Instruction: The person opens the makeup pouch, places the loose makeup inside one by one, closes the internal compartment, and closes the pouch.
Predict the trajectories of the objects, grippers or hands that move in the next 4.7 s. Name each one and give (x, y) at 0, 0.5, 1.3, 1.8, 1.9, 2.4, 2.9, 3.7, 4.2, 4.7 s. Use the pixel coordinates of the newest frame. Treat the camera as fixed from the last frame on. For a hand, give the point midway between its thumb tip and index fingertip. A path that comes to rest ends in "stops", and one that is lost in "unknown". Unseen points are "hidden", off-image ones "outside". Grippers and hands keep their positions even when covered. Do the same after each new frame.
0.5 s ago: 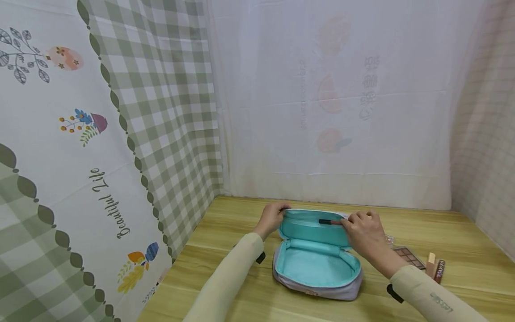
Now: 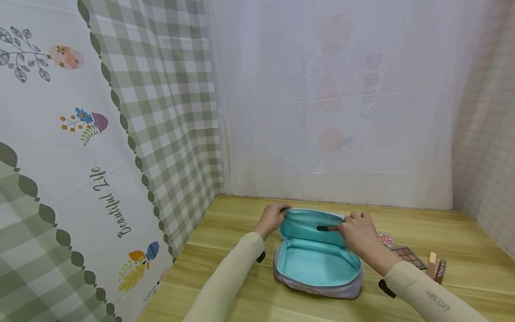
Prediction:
lip gloss with black cap: (330, 228) (323, 225) (317, 229) (331, 216) (331, 217) (321, 223) (318, 230) (314, 241) stops
right hand: (347, 233) (342, 231) (333, 234) (348, 218) (348, 218) (336, 225) (324, 235) (343, 215) (352, 214) (384, 214)

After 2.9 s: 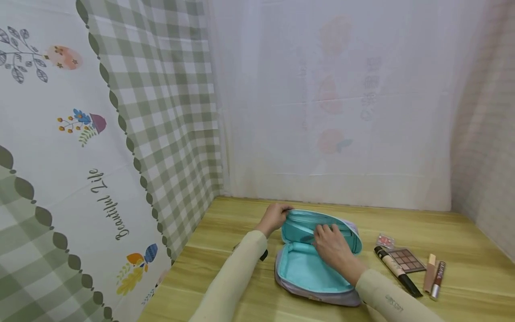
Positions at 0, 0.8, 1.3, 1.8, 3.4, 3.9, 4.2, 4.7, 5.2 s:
lip gloss with black cap: (318, 232) (314, 244) stops
dark red lip gloss with white lettering and silver cap: (438, 279) (438, 279) (438, 279) hidden hidden hidden hidden (409, 243) (366, 239)
right hand: (324, 237) (343, 218) (352, 216) (384, 216) unknown

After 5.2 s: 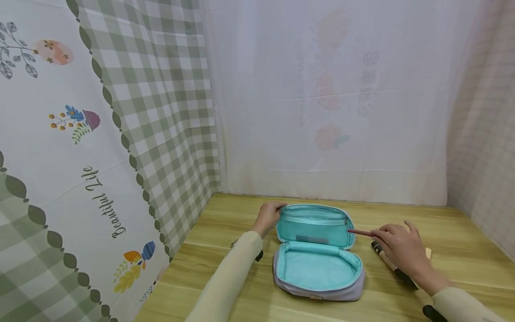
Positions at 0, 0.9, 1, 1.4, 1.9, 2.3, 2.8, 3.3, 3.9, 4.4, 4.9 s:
dark red lip gloss with white lettering and silver cap: (365, 233) (334, 218) (332, 218) (325, 220) (319, 218) (326, 216) (325, 221) (318, 222) (312, 232) stops
right hand: (381, 239) (345, 223) (343, 221) (340, 221) (332, 219) (342, 212) (343, 222) (329, 225) (326, 231) (330, 226) (330, 226)

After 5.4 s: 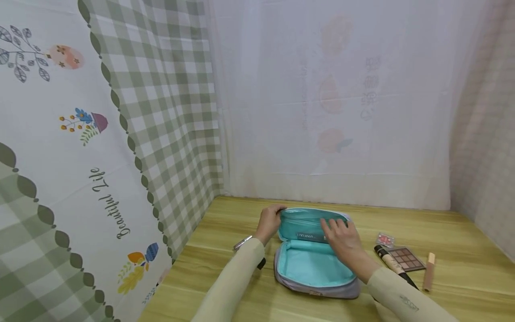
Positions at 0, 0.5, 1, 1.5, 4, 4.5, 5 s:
nude lip gloss with gold cap: (429, 271) (429, 271) (429, 272) (430, 273) hidden (401, 233) (377, 232)
right hand: (333, 226) (363, 224) (410, 241) (436, 262) unknown

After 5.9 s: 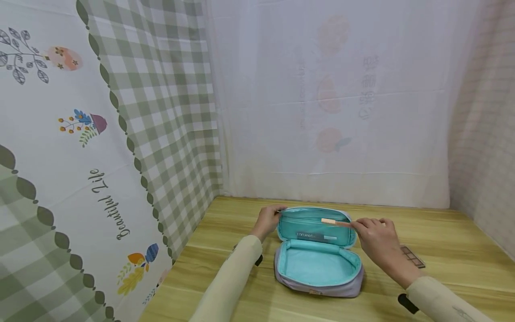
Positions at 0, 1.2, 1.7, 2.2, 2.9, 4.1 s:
nude lip gloss with gold cap: (338, 223) (324, 221) (318, 221) (312, 228) stops
right hand: (359, 226) (344, 225) (336, 224) (327, 227) (333, 228) (343, 227)

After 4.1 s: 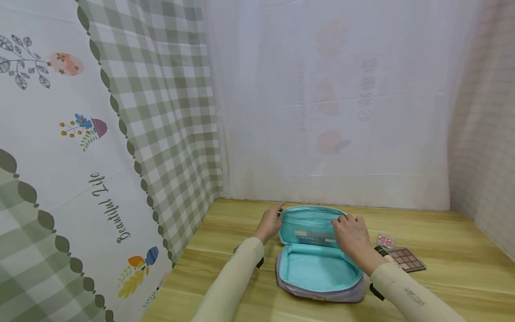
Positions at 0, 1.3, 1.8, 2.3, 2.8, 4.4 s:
left hand: (289, 211) (295, 245) (298, 260) (296, 269) (295, 272) (294, 275)
right hand: (343, 229) (365, 234) (398, 239) (422, 248) (416, 256) (425, 272)

